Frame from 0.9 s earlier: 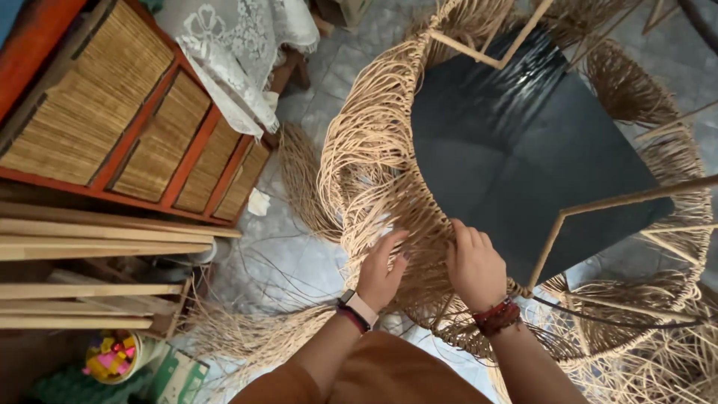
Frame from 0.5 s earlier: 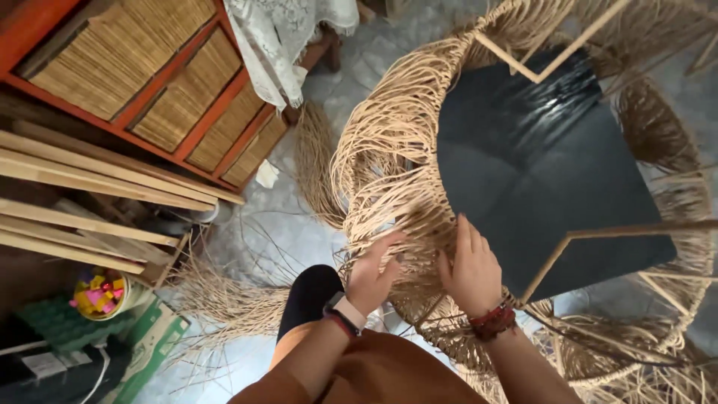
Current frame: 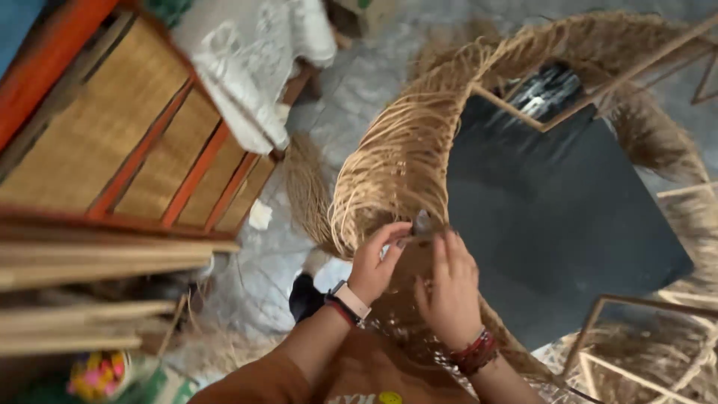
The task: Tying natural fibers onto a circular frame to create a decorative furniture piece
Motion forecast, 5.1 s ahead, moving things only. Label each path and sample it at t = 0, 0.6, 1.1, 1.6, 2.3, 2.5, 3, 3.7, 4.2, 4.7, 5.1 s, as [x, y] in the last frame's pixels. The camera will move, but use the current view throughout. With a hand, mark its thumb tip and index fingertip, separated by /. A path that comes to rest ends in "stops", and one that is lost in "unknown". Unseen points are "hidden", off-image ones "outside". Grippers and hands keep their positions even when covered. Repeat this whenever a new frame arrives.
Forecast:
circular frame woven with tan fibers: [538, 208] [520, 206] [520, 206] [508, 253] [495, 235] [498, 234] [497, 224] [498, 219] [489, 208] [484, 212] [493, 259]
left hand: [398, 243]/[410, 226] [347, 139]/[355, 139] [352, 152]/[357, 148] [378, 164]/[383, 163] [376, 191]/[375, 195] [375, 189]/[373, 195] [376, 163]/[377, 175] [378, 150]/[374, 161] [392, 131]/[400, 136] [368, 198]/[379, 188] [365, 217]/[373, 213]
right hand: [422, 277]/[437, 236] [373, 232]/[370, 219] [387, 144]/[394, 127] [386, 142]/[393, 116] [445, 141]/[477, 142] [464, 157]/[469, 170] [479, 134]/[479, 138] [498, 115]/[497, 118] [477, 106]/[481, 113] [418, 120]/[450, 97] [343, 206]/[336, 196]

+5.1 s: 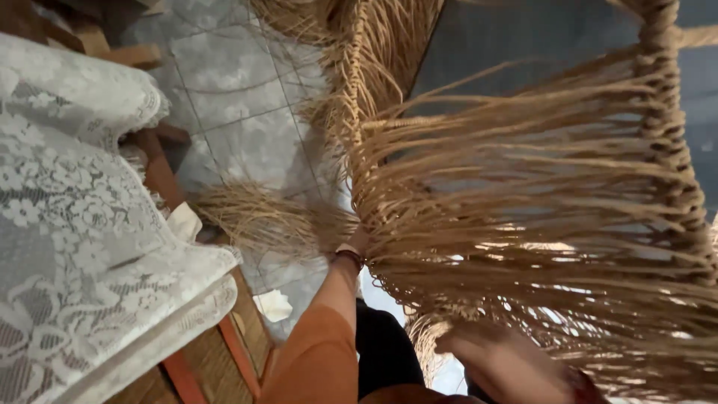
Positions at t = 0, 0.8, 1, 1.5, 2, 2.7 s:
circular frame woven with tan fibers: [533, 157] [551, 187] [553, 183] [643, 181] outside [642, 164]
left hand: [383, 232]/[383, 218] [333, 226]/[337, 230] [339, 229]/[338, 232] [340, 236]/[335, 236] [336, 216]/[330, 217] [315, 247]/[308, 232]
right hand: [464, 362]/[436, 351] [436, 330]/[441, 322] [594, 381]/[601, 357] [693, 321]/[700, 321] outside [692, 273]/outside

